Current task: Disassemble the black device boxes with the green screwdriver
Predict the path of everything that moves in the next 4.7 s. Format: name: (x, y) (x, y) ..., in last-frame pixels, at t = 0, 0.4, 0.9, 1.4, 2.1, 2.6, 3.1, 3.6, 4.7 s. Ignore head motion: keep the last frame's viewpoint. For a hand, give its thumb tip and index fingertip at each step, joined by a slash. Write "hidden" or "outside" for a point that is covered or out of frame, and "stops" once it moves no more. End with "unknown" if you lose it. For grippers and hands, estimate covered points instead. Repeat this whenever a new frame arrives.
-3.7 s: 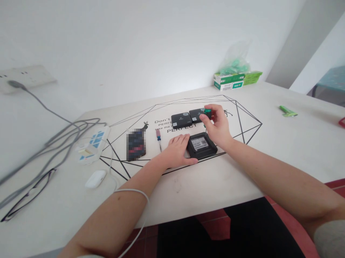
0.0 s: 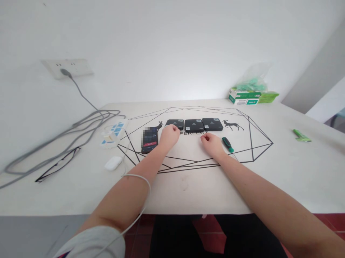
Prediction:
black device box: (194, 125) (194, 125) (194, 125) (194, 124) (194, 125) (194, 125) (193, 125) (194, 129) (197, 135)
left hand: (179, 131)/(179, 130) (174, 136)/(173, 133) (179, 133)/(174, 124) (178, 134)/(177, 127) (174, 134)/(177, 128) (174, 135)/(177, 128) (173, 135)/(175, 128) (174, 134)/(174, 128) (190, 136)/(188, 128)
right hand: (204, 138)/(201, 141) (204, 138)/(202, 140) (201, 138)/(200, 138) (187, 129)/(195, 120) (197, 133)/(198, 118) (197, 132)/(197, 120) (185, 123)/(188, 119) (185, 130)/(190, 123) (194, 143)/(193, 119)

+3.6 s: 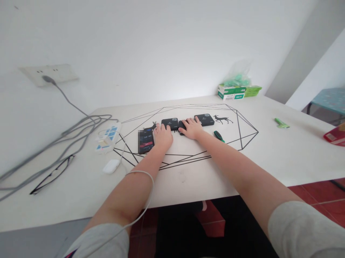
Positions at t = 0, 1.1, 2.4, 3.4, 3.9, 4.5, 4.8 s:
green-handled screwdriver: (219, 137) (219, 137) (211, 118) (195, 127) stops
black device box: (187, 126) (190, 132) (196, 145) (204, 150) stops
left hand: (169, 133)/(167, 127) (184, 133)/(181, 126) (191, 160)/(185, 136) (199, 165)/(193, 138) (198, 153)/(192, 139) (198, 152)/(192, 139) (198, 162)/(192, 137)
right hand: (178, 128)/(183, 121) (187, 139)/(185, 117) (208, 109)/(212, 108) (190, 120)/(194, 118) (196, 118)/(193, 118) (193, 120)/(195, 119) (196, 120)/(194, 115)

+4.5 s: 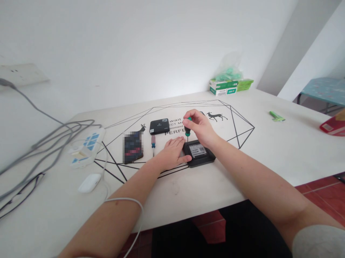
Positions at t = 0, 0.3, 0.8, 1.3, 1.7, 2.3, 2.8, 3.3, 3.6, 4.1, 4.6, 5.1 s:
left hand: (193, 156)/(186, 140) (194, 167)/(186, 139) stops
right hand: (184, 121)/(186, 119) (188, 120)/(185, 115) (192, 120)/(189, 120) (181, 123)/(187, 120) (186, 119)/(183, 119) (182, 125)/(181, 120) (187, 123)/(180, 119) (182, 126)/(182, 113) (183, 123)/(186, 112) (185, 124)/(181, 119) unknown

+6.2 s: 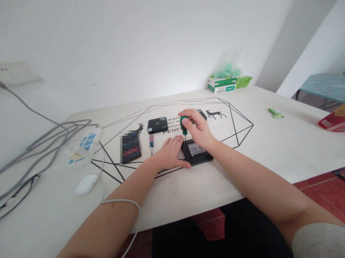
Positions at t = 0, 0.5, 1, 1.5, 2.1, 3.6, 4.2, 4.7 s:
right hand: (182, 122)/(179, 118) (183, 121)/(179, 118) (184, 122)/(178, 117) (181, 124)/(181, 113) (183, 124)/(182, 114) (182, 122)/(185, 111) (181, 125)/(179, 119) (179, 124)/(179, 118)

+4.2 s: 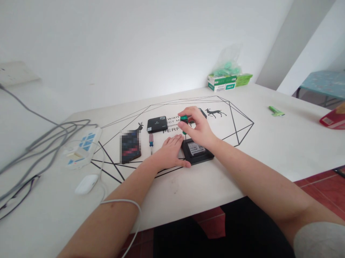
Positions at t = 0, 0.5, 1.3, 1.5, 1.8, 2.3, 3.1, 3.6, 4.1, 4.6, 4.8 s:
green-handled screwdriver: (184, 127) (185, 127) (184, 126) (184, 127) (184, 126) (185, 126) (186, 124) (189, 122) (192, 120) (200, 117) (202, 117)
right hand: (180, 124)/(179, 117) (179, 123)/(179, 117) (186, 120)/(181, 115) (179, 124)/(180, 117) (186, 118)/(179, 114) (185, 120)/(180, 115) (182, 121)/(182, 112) (186, 118)/(187, 109) (190, 116)/(193, 107) (199, 114)/(204, 103) (199, 113)/(205, 97)

